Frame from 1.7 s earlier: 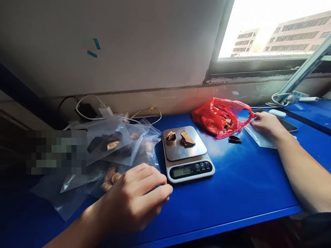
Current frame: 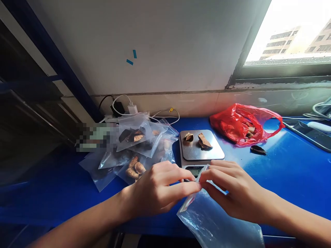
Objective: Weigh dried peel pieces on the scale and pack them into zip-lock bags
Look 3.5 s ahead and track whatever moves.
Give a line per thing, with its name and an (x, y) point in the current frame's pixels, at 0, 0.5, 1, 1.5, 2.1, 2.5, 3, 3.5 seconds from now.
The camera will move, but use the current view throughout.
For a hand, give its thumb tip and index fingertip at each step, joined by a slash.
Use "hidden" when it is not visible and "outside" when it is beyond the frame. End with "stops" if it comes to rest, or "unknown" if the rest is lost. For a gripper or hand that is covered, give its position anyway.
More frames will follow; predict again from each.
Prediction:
empty clear zip-lock bag: (217, 219) (213, 224) (215, 223) (214, 219) (196, 165) (188, 214) (185, 205) (181, 196)
left hand: (192, 193)/(198, 190) (190, 191)/(190, 199) (182, 192)/(192, 198) (183, 187)/(176, 189) (169, 161)/(172, 143) (210, 237)/(209, 175) outside/(215, 181) (194, 226)/(214, 183)
right hand: (205, 182)/(203, 188) (205, 190)/(203, 200) (209, 191)/(210, 199) (204, 178)/(205, 179) (219, 164)/(222, 169) (214, 240)/(194, 238) outside/(169, 210) (205, 223)/(204, 231)

